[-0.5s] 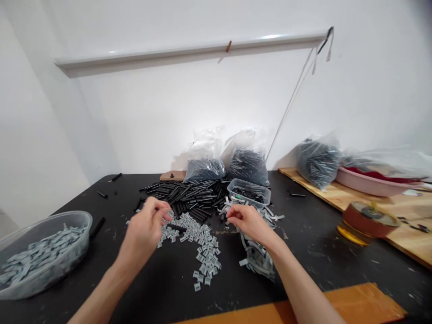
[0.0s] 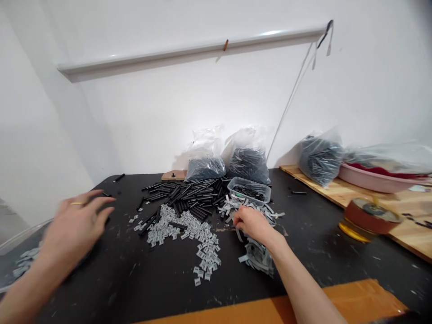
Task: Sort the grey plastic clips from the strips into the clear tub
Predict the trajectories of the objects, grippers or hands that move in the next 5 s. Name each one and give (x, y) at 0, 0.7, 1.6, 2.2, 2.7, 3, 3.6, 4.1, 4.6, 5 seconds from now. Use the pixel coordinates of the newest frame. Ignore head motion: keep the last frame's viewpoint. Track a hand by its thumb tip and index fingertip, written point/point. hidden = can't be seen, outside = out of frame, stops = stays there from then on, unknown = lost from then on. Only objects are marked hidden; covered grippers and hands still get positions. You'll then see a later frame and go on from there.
curved grey plastic strip: (238, 233) (207, 230) (202, 240) (203, 241) (202, 243) (204, 250) (205, 245) (203, 245) stops
right hand: (242, 225)/(237, 226) (208, 232)/(209, 233) (203, 242)/(203, 243) (204, 239)/(205, 233) (207, 243)/(204, 239) (207, 242)/(202, 246) (209, 246)/(207, 243) (205, 242)/(206, 240) (204, 243)/(205, 242) (201, 240)/(204, 238)

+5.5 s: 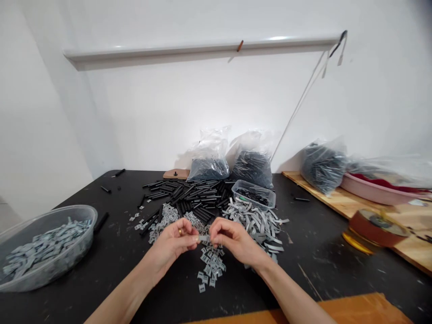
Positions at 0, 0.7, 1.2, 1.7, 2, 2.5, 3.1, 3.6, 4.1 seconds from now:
left hand: (200, 239)/(192, 233) (207, 235)/(205, 235) (206, 237)/(207, 234) (207, 239)/(206, 235) (205, 238)/(204, 236) (204, 237)/(204, 236) (207, 238)/(208, 234) stops
right hand: (211, 239)/(212, 243) (209, 241)/(210, 235) (209, 242)/(209, 238) (207, 243)/(210, 236) (207, 239)/(208, 235) (206, 239)/(207, 235) (209, 236)/(210, 233) stops

